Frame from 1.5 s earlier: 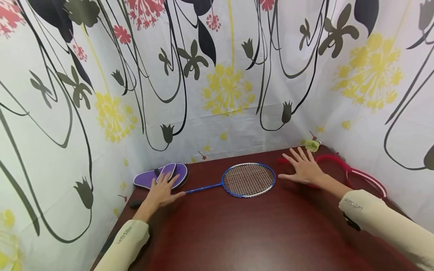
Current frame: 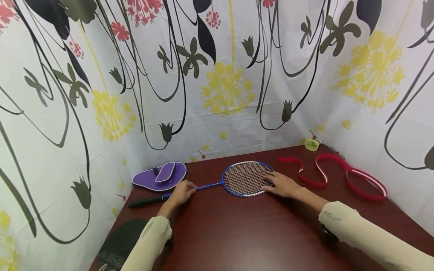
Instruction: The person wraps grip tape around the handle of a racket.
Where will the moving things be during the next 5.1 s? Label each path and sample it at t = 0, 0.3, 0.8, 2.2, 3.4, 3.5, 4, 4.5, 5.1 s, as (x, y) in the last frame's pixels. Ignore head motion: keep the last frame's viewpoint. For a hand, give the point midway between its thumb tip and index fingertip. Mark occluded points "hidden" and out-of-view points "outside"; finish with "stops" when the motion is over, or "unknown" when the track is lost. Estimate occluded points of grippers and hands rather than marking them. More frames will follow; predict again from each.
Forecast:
blue badminton racket: (210, 186) (213, 180) (224, 163) (233, 123) (229, 116) (229, 117) (226, 117) stops
left hand: (200, 189) (203, 184) (216, 171) (235, 142) (239, 174) (239, 174) (238, 171) stops
right hand: (267, 182) (270, 178) (256, 161) (235, 134) (233, 124) (233, 123) (247, 132) (279, 144) (286, 161)

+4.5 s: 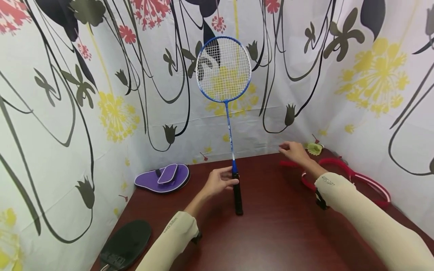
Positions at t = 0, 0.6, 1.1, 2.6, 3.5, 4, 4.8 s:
red grip tape: (346, 167) (345, 167) (346, 167) (340, 172) stops
right hand: (283, 147) (289, 164) (287, 172) (248, 175) (242, 175) stops

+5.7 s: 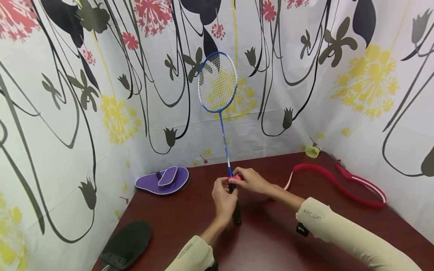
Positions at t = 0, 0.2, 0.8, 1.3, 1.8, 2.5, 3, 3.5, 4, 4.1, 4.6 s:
blue badminton racket: (223, 129) (225, 129) (221, 129) (221, 131) (219, 130) (226, 130) (223, 129) (219, 131) (218, 134) (216, 136) (206, 139)

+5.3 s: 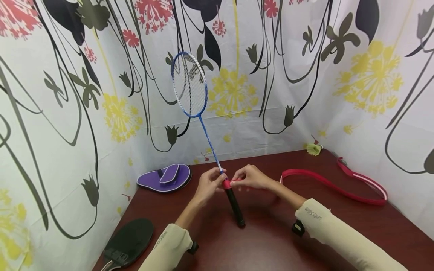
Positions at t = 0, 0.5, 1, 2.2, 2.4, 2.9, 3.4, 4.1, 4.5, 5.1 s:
blue badminton racket: (207, 135) (209, 135) (206, 136) (208, 135) (204, 136) (202, 134) (202, 137) (198, 142) (197, 143) (194, 143)
red grip tape: (327, 181) (326, 182) (325, 182) (323, 182) (322, 182) (321, 184) (320, 184) (320, 185) (321, 185) (320, 188)
left hand: (231, 174) (227, 170) (228, 171) (226, 168) (223, 168) (222, 169) (223, 167) (223, 168) (221, 169) (220, 170)
right hand: (236, 185) (233, 186) (231, 187) (232, 186) (231, 186) (226, 188) (227, 188) (235, 187) (231, 188) (230, 189)

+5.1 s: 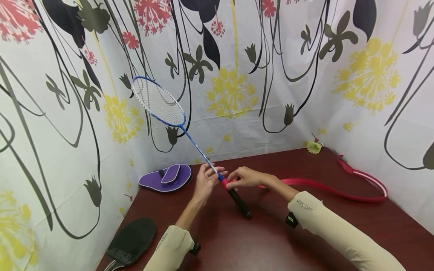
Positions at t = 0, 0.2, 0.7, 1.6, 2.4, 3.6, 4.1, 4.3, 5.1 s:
red grip tape: (320, 186) (319, 186) (318, 185) (315, 186) (313, 189) (311, 191) stops
left hand: (221, 170) (222, 171) (228, 165) (225, 162) (222, 162) stops

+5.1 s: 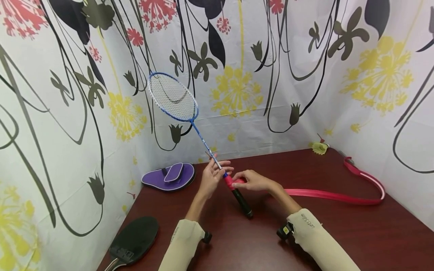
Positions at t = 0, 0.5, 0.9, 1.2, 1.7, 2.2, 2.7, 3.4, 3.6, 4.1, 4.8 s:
red grip tape: (314, 193) (313, 194) (311, 194) (311, 193) (310, 193) (309, 192) (308, 193) (307, 193) (306, 193) (306, 192) (304, 191)

